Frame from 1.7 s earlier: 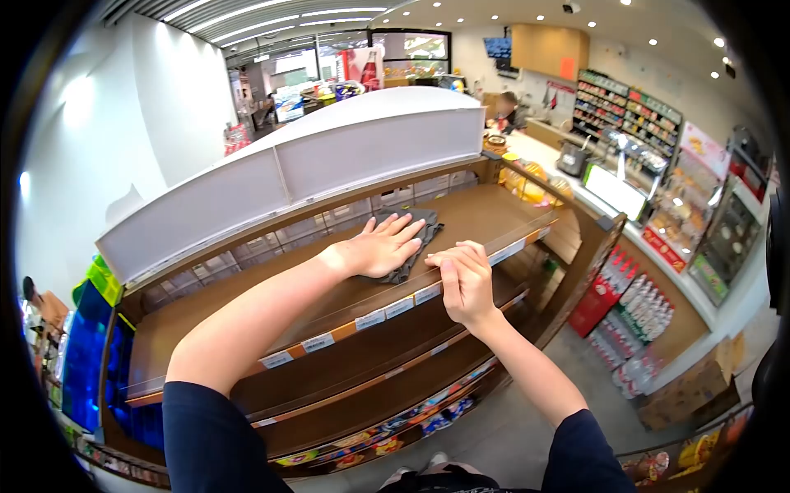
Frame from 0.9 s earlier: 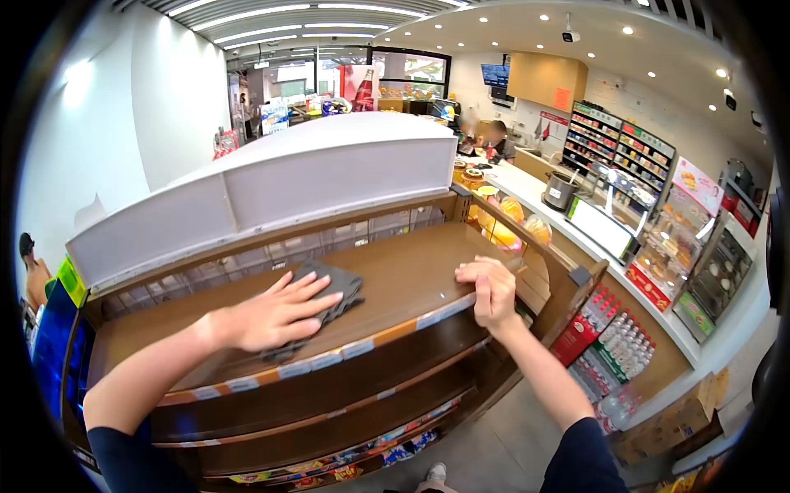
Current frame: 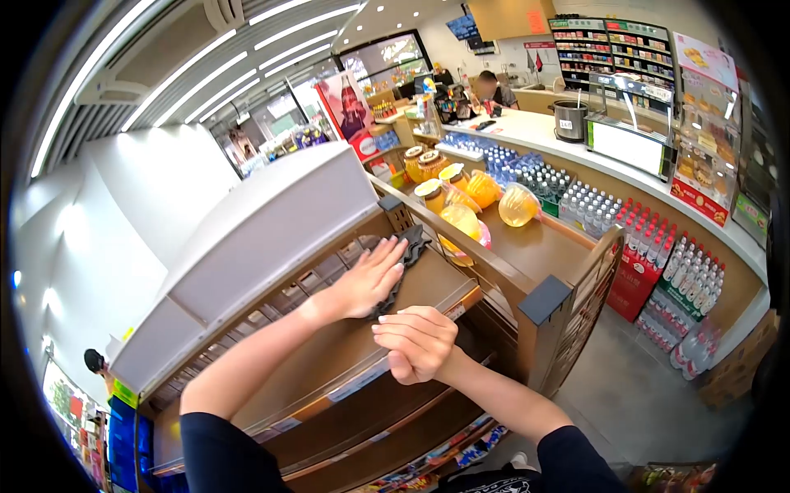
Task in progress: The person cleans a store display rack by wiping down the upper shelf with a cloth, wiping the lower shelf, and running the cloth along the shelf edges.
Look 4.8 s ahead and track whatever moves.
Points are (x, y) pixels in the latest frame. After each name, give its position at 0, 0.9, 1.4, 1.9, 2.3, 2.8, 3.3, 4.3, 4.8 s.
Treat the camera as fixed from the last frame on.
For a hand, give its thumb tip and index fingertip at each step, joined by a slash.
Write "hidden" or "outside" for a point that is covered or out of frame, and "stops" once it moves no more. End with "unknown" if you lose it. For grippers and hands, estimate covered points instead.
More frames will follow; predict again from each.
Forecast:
dark gray cleaning cloth: (395, 265) (406, 266) (394, 299) (262, 380) (199, 418) (189, 419) (190, 417) outside (159, 479)
left hand: (398, 271)/(400, 243) (411, 268)/(423, 248) (404, 297)/(431, 288) (259, 375)/(287, 367) (199, 417)/(207, 402) (188, 419)/(190, 406) (182, 407)/(182, 398) (179, 487)/(177, 490) (167, 480)/(159, 483)
right hand: (387, 347)/(384, 337) (387, 337)/(391, 338) (388, 343)/(386, 341) (398, 334)/(385, 326) (383, 317)/(375, 316) (265, 443)/(242, 430) (259, 443)/(233, 424) (242, 417)/(248, 411) (161, 467)/(150, 435)

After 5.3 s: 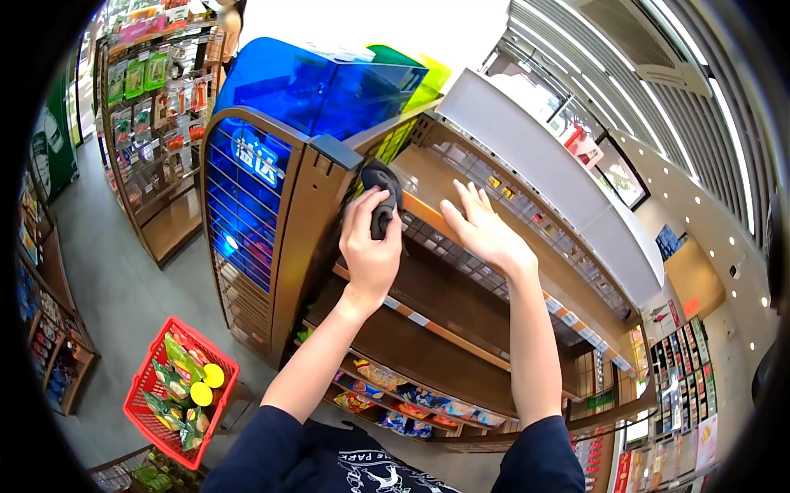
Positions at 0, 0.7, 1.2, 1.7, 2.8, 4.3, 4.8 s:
dark gray cleaning cloth: (383, 195) (401, 224) (425, 234) (433, 243) (504, 289) (536, 317) (535, 318)
left hand: (394, 208)/(385, 194) (414, 220)/(403, 209) (437, 240)/(430, 226) (449, 240)/(437, 231) (518, 294)/(511, 284) (542, 319)/(541, 309) (542, 320)/(541, 310)
right hand: (445, 205)/(465, 184) (443, 205)/(460, 183) (490, 225)/(506, 208) (483, 241)/(502, 225) (551, 230)/(550, 218) (557, 281)/(557, 276) (569, 310)/(580, 296)

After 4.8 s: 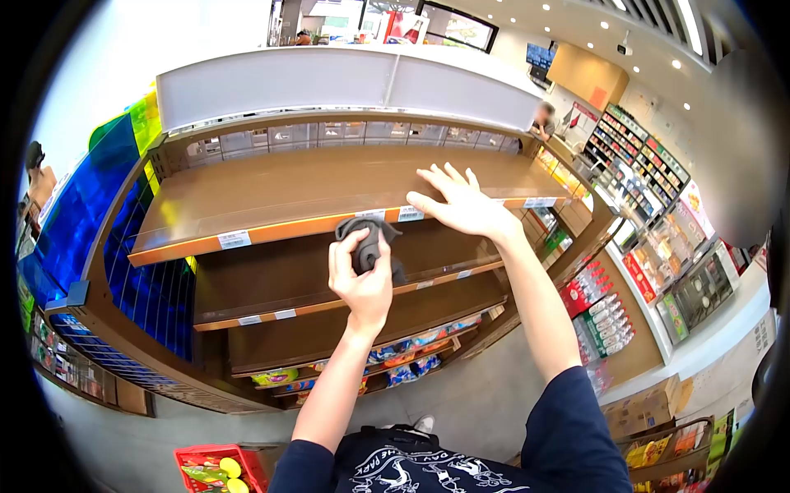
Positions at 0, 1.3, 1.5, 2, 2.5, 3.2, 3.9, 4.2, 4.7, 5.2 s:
dark gray cleaning cloth: (368, 244) (407, 242) (419, 241) (466, 234) (467, 232) (493, 228) (518, 225) (523, 223) (529, 219) (541, 218)
left hand: (380, 238)/(367, 232) (410, 232)/(400, 228) (424, 229)/(411, 226) (471, 221)/(459, 217) (471, 220)/(461, 215) (497, 218)/(490, 213) (522, 214)/(514, 210) (529, 212)/(521, 209) (535, 214)/(530, 208) (546, 212)/(540, 205)
right hand: (409, 203)/(426, 171) (450, 201)/(458, 174) (449, 201)/(454, 178) (445, 197)/(457, 179) (493, 196)/(486, 172) (537, 170)/(524, 152) (528, 195)/(523, 179) (524, 195)/(521, 176) (551, 174)/(540, 171) (542, 198)/(540, 178)

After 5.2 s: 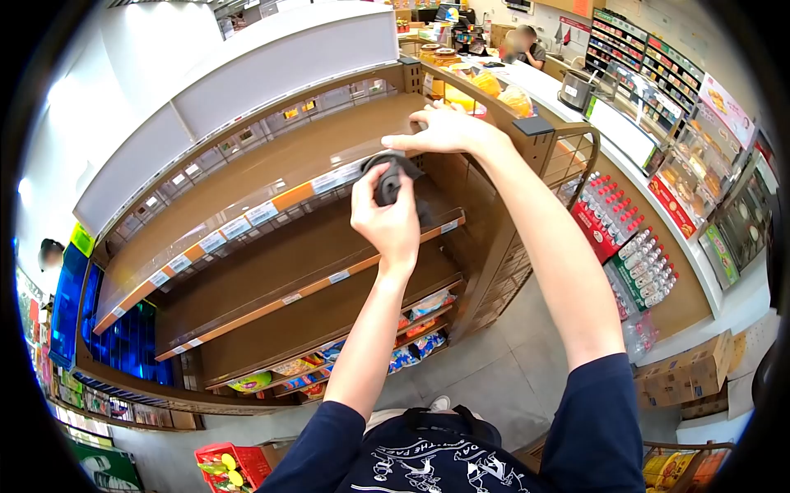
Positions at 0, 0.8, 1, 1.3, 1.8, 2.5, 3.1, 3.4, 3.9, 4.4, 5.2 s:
dark gray cleaning cloth: (393, 182) (445, 193) (440, 198) (439, 172) (443, 160) (451, 149) (467, 248) (447, 266) (378, 294) (210, 321) (111, 366)
left hand: (399, 171)/(383, 165) (452, 184)/(449, 176) (454, 146)/(453, 131) (427, 146)/(447, 133) (420, 146)/(444, 133) (423, 146)/(446, 132) (475, 229)/(495, 212) (444, 244)/(452, 229) (365, 278)/(370, 259) (203, 325)/(194, 306) (122, 385)/(108, 360)
right hand: (384, 152)/(417, 116) (441, 206)/(453, 165) (445, 202)/(460, 168) (441, 183)/(462, 143) (445, 173)/(471, 132) (454, 158)/(480, 126) (478, 240)/(485, 208) (450, 262)/(458, 222) (371, 287)/(385, 239) (210, 315)/(210, 278) (99, 356)/(104, 347)

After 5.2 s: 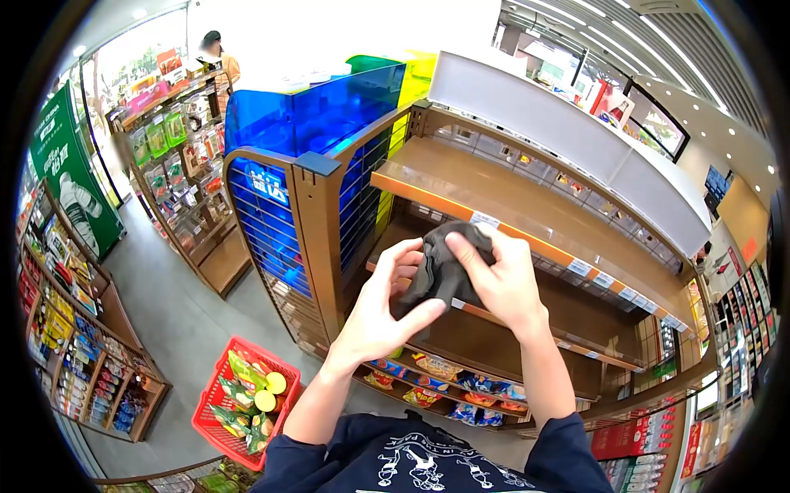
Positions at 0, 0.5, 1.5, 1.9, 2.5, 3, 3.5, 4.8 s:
dark gray cleaning cloth: (444, 265) (453, 165) (381, 154) (382, 159) (393, 160) (412, 164) (428, 169) (463, 179)
left hand: (439, 301)/(422, 245) (412, 185)/(413, 177) (423, 191)/(375, 164) (430, 195)/(378, 166) (429, 192)/(379, 167) (428, 192)/(377, 158) (428, 192)/(381, 156) (489, 221)/(439, 166)
right hand: (452, 242)/(451, 235) (468, 98)/(486, 107) (394, 160)/(403, 165) (390, 172)/(402, 166) (399, 176)/(415, 177) (417, 184)/(434, 180) (436, 189)/(469, 186) (458, 199)/(478, 199)

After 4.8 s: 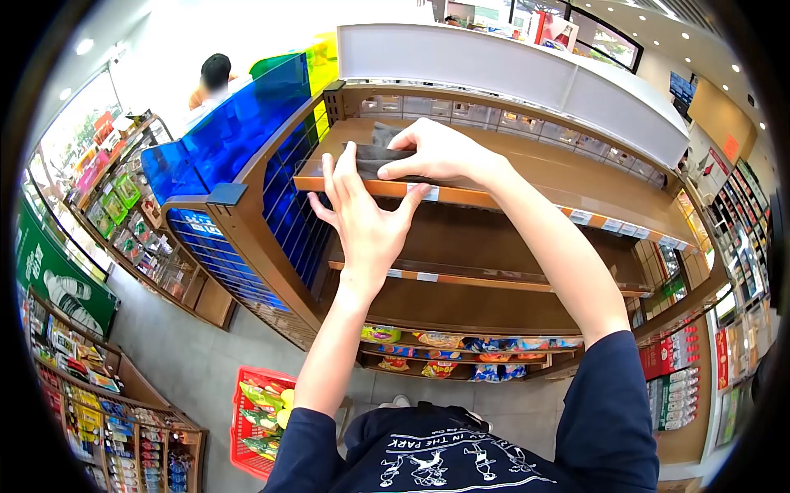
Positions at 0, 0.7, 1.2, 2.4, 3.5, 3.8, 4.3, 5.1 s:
dark gray cleaning cloth: (385, 153) (409, 158) (428, 160) (497, 166) (528, 174) (548, 179) (565, 183) (567, 183)
left hand: (425, 189)/(352, 149) (422, 189)/(347, 145) (422, 190)/(354, 152) (495, 218)/(482, 172) (532, 203)/(495, 148) (533, 205)/(497, 148) (528, 205)/(498, 169) (573, 210)/(570, 174)
right hand: (385, 176)/(410, 168) (420, 179)/(460, 166) (441, 184)/(454, 175) (506, 192)/(514, 187) (542, 200)/(552, 195) (560, 203)/(569, 202) (575, 203)/(578, 203) (575, 203)/(575, 199)

